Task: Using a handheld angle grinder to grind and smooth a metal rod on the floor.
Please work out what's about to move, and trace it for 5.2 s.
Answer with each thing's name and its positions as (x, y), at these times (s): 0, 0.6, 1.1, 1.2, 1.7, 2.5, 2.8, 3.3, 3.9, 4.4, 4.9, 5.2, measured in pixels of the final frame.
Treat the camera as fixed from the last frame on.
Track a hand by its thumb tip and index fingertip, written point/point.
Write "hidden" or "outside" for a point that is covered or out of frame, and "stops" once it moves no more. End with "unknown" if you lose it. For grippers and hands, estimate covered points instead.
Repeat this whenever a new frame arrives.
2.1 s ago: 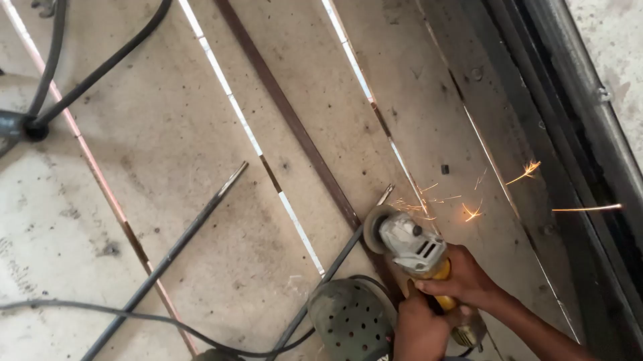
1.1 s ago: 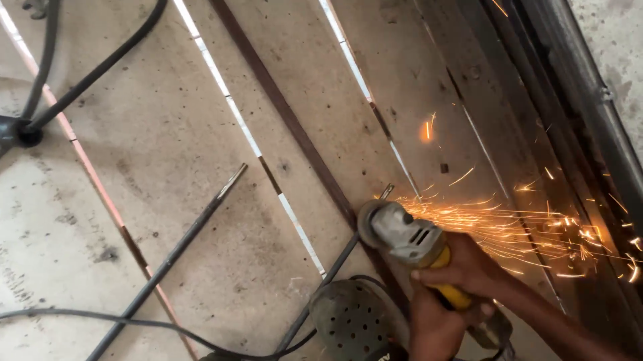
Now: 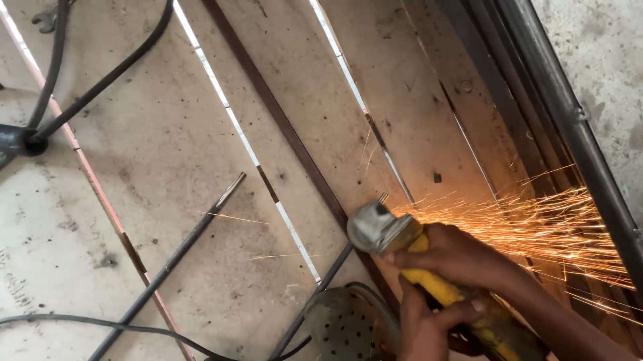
yellow angle grinder: (430, 276) (430, 262) (422, 274) (419, 270) (445, 255) (444, 249) (444, 230) (451, 237) (419, 271) (416, 268) stops
gray metal rod with ground tip: (334, 269) (334, 269) (334, 269) (334, 269) (334, 269) (320, 276) (331, 258) (376, 266) stops
left hand: (474, 301)/(431, 258) (470, 305)/(436, 269) (451, 307)/(413, 268) (453, 302)/(413, 263) (309, 269)/(304, 262) (276, 315)/(284, 302) (292, 279)/(300, 268) (284, 248)/(288, 230) (452, 309)/(429, 283) (438, 301)/(408, 268) (449, 305)/(424, 278) (449, 304)/(424, 280)
right hand: (388, 260)/(408, 266) (411, 250)/(407, 242) (411, 271)/(404, 246) (415, 267)/(408, 245) (448, 243)/(430, 238) (444, 237)/(430, 234) (444, 222)/(434, 222) (447, 229)/(442, 223) (412, 272)/(406, 245) (402, 270)/(395, 251) (391, 274)/(389, 253) (394, 264)/(397, 244)

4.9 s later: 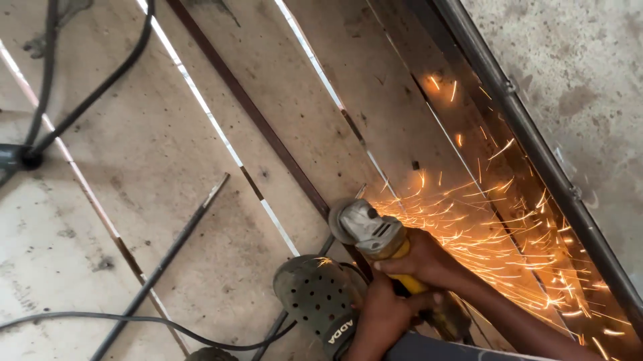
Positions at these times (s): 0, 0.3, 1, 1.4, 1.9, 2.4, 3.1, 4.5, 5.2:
yellow angle grinder: (400, 263) (402, 258) (411, 254) (398, 261) (401, 257) (408, 259) (407, 258) (409, 265) (406, 266)
left hand: (437, 295)/(414, 271) (437, 294)/(414, 274) (440, 278)/(429, 266) (422, 263)/(415, 252) (429, 278)/(393, 251) (434, 288)/(380, 253) (423, 291)/(381, 255) (448, 325)/(440, 312) (452, 324)/(443, 299)
right hand: (380, 269)/(380, 249) (383, 260)/(387, 241) (377, 249)/(382, 241) (359, 246)/(378, 246) (379, 247)/(380, 236) (399, 256)/(391, 244) (401, 248)/(396, 238) (403, 256)/(395, 241) (399, 264)/(398, 249)

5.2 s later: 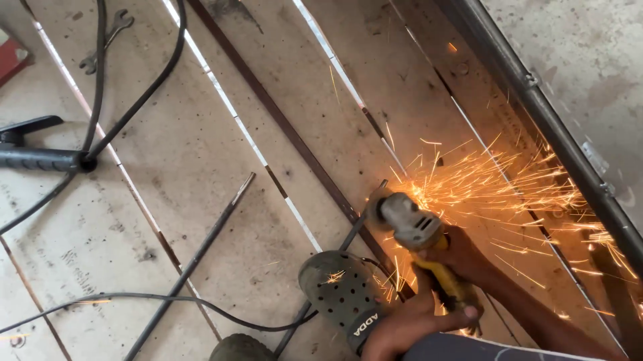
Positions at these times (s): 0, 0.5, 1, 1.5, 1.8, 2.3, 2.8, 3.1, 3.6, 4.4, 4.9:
yellow angle grinder: (430, 259) (428, 257) (424, 255) (432, 249) (435, 253) (428, 262) (446, 250) (447, 257) (446, 257) (452, 230) (452, 222)
gray metal rod with ground tip: (346, 243) (346, 243) (346, 243) (346, 243) (346, 243) (346, 243) (337, 244) (334, 247) (346, 246) (356, 234) (356, 234)
left hand: (473, 317)/(467, 293) (460, 277)/(426, 249) (446, 265)/(418, 242) (452, 253)/(408, 241) (468, 272)/(445, 263) (453, 288)/(415, 262) (309, 314)/(306, 289) (299, 310)/(305, 301) (310, 314)/(303, 315) (479, 262)/(439, 230) (480, 258)/(432, 224)
right hand: (423, 257)/(423, 241) (406, 246)/(413, 230) (388, 234)/(402, 231) (397, 218)/(410, 218) (413, 235)/(411, 228) (421, 256)/(414, 240) (453, 234)/(440, 229) (451, 240)/(438, 237) (443, 249)/(435, 239) (429, 230)/(440, 203) (434, 219)/(445, 204)

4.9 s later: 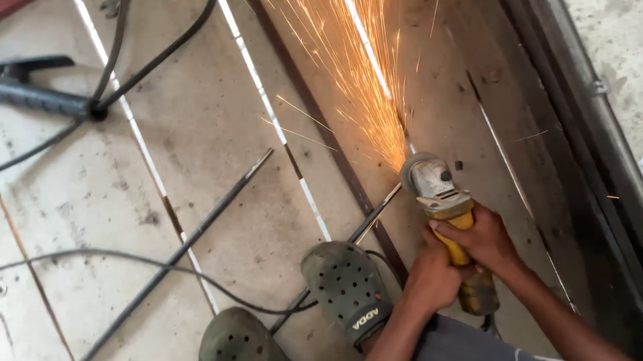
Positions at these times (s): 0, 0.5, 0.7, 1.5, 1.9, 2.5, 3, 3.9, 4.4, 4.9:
yellow angle grinder: (454, 231) (464, 213) (474, 198) (443, 212) (437, 225) (442, 223) (433, 224) (447, 227) (457, 212) (447, 222)
left hand: (480, 270)/(433, 230) (491, 216)/(491, 212) (485, 195)/(496, 200) (472, 249)/(438, 222) (459, 260)/(416, 228) (461, 264)/(417, 231) (454, 262)/(411, 225) (301, 287)/(299, 274) (305, 281)/(305, 280) (304, 286)/(307, 285)
right hand: (436, 225)/(448, 210) (418, 204)/(450, 197) (416, 183)/(447, 184) (421, 209)/(437, 198) (421, 224)/(432, 208) (426, 223)/(435, 206) (418, 225)/(429, 203) (421, 228)/(432, 209) (427, 208)/(451, 194) (419, 226)/(438, 195)

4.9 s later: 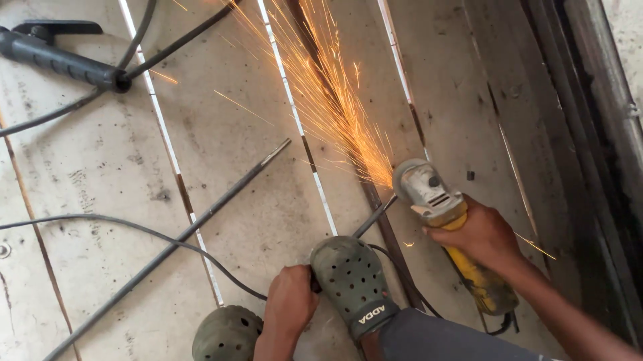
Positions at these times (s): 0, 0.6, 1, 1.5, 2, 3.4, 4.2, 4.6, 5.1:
yellow angle grinder: (454, 233) (459, 230) (458, 221) (452, 221) (456, 218) (439, 248) (429, 259) (431, 248) (437, 250)
gray metal rod with ground tip: (362, 230) (360, 229) (355, 226) (354, 226) (351, 226) (344, 239) (338, 248) (337, 244) (335, 250)
left hand: (307, 285)/(310, 285) (313, 284)/(312, 273) (304, 292)/(313, 279) (306, 289)/(313, 280) (305, 288)/(307, 285) (304, 296)/(317, 277) (308, 300)/(311, 285) (293, 305)/(308, 295) (301, 307)/(307, 299)
right hand: (427, 234)/(446, 205) (430, 229)/(450, 209) (429, 218)/(451, 203) (424, 223)/(444, 200) (426, 216)/(445, 201) (422, 244)/(419, 232) (411, 266)/(408, 240) (413, 248)/(411, 233) (414, 248)/(419, 219)

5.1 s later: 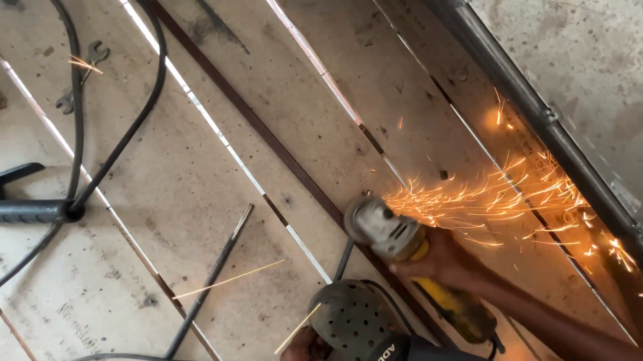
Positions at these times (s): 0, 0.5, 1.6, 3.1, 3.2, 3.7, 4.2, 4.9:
yellow angle grinder: (422, 266) (428, 267) (423, 261) (424, 278) (423, 283) (426, 274) (426, 274) (422, 280)
left hand: (317, 337)/(322, 327) (334, 344)/(325, 321) (310, 338)/(322, 324) (307, 334)/(314, 325) (312, 333)/(312, 323) (319, 336)/(308, 314) (320, 323)/(307, 313) (325, 331)/(306, 303)
right hand: (396, 271)/(400, 234) (401, 270)/(404, 247) (403, 258)/(403, 245) (399, 287)/(410, 261) (397, 293)/(405, 264) (397, 277)/(404, 259) (400, 279)/(404, 256) (398, 288)/(404, 270)

